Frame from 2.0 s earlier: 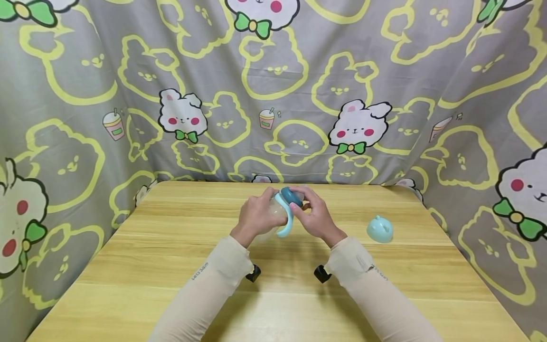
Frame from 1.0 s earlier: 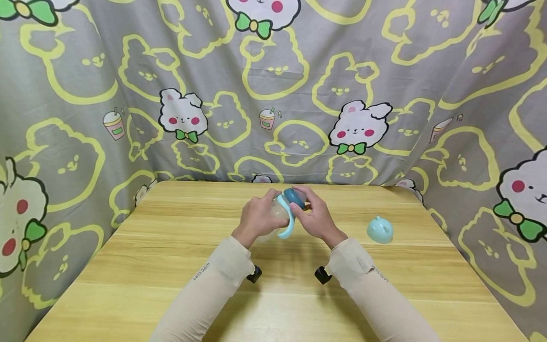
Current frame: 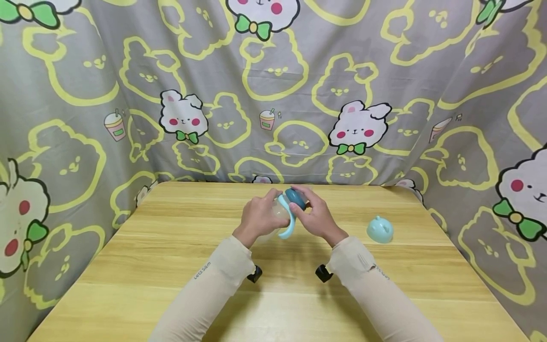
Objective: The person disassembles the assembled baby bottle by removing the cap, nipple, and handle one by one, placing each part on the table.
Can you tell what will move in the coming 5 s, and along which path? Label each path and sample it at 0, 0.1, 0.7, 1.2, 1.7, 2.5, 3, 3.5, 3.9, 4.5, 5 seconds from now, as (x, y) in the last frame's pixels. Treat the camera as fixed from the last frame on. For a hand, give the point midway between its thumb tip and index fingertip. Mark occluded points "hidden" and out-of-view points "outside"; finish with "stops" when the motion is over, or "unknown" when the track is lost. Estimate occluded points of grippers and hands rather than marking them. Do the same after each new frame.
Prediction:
dark blue nipple collar: (296, 199) (296, 198) (297, 198) (297, 198) (296, 197) (298, 196) (302, 195) (304, 196) (308, 199) (315, 204) (322, 209)
right hand: (291, 196) (291, 196) (293, 196) (292, 196) (292, 196) (294, 195) (297, 194) (300, 196) (305, 198) (309, 204) (316, 209)

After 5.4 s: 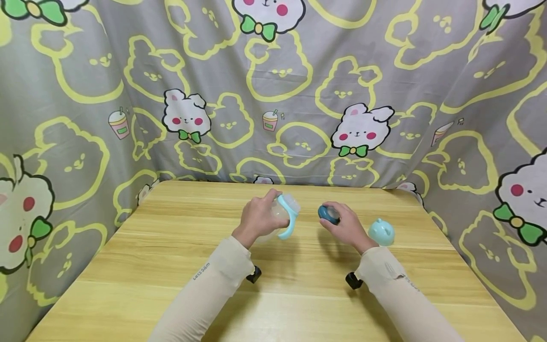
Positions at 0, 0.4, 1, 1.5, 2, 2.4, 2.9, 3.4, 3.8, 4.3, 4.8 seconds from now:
dark blue nipple collar: (329, 214) (331, 217) (336, 223) (339, 228) (341, 230) (342, 231) (344, 232) (343, 232) (343, 232) (348, 235) (348, 235)
right hand: (322, 213) (326, 217) (331, 224) (334, 228) (336, 232) (338, 231) (342, 230) (342, 230) (342, 228) (340, 220) (327, 217)

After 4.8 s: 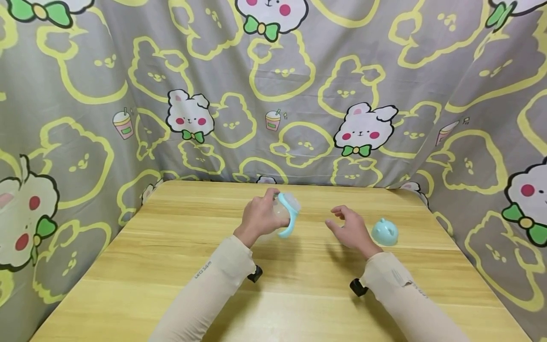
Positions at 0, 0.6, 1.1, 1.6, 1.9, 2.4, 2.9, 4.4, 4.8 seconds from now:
light blue bottle handle: (289, 205) (288, 202) (288, 201) (288, 200) (288, 199) (290, 199) (288, 197) (287, 193) (287, 192)
right hand: (330, 217) (313, 222) (303, 222) (295, 222) (294, 221) (292, 224) (292, 221) (295, 219) (297, 217)

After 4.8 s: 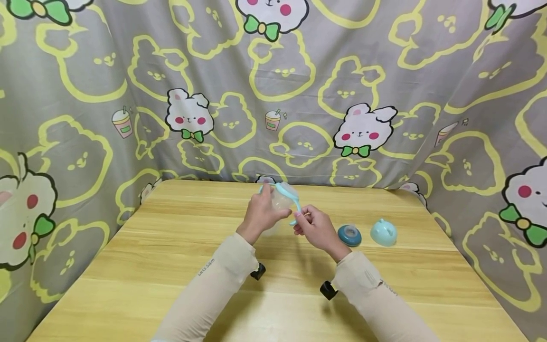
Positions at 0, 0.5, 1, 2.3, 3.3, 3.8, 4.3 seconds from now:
light blue bottle handle: (287, 192) (287, 192) (287, 191) (287, 190) (286, 189) (302, 179) (304, 180)
right hand: (297, 217) (297, 217) (297, 216) (298, 214) (301, 210) (309, 206) (311, 207)

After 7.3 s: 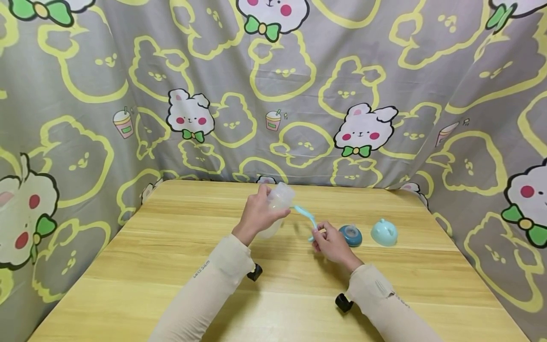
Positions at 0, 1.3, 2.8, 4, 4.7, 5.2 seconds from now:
clear baby bottle body: (275, 207) (275, 207) (270, 207) (259, 213) (256, 216) hidden
left hand: (281, 202) (280, 201) (277, 202) (263, 209) (258, 212) unknown
right hand: (314, 232) (313, 240) (328, 227) (393, 212) (409, 212) unknown

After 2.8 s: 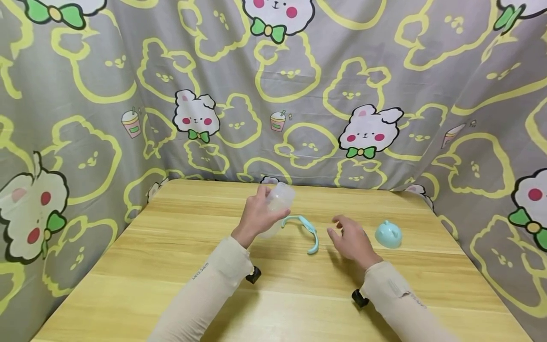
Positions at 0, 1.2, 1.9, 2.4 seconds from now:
clear baby bottle body: (274, 207) (263, 213) (260, 216) hidden
left hand: (281, 202) (267, 209) (262, 211) unknown
right hand: (332, 227) (397, 214) (414, 214) unknown

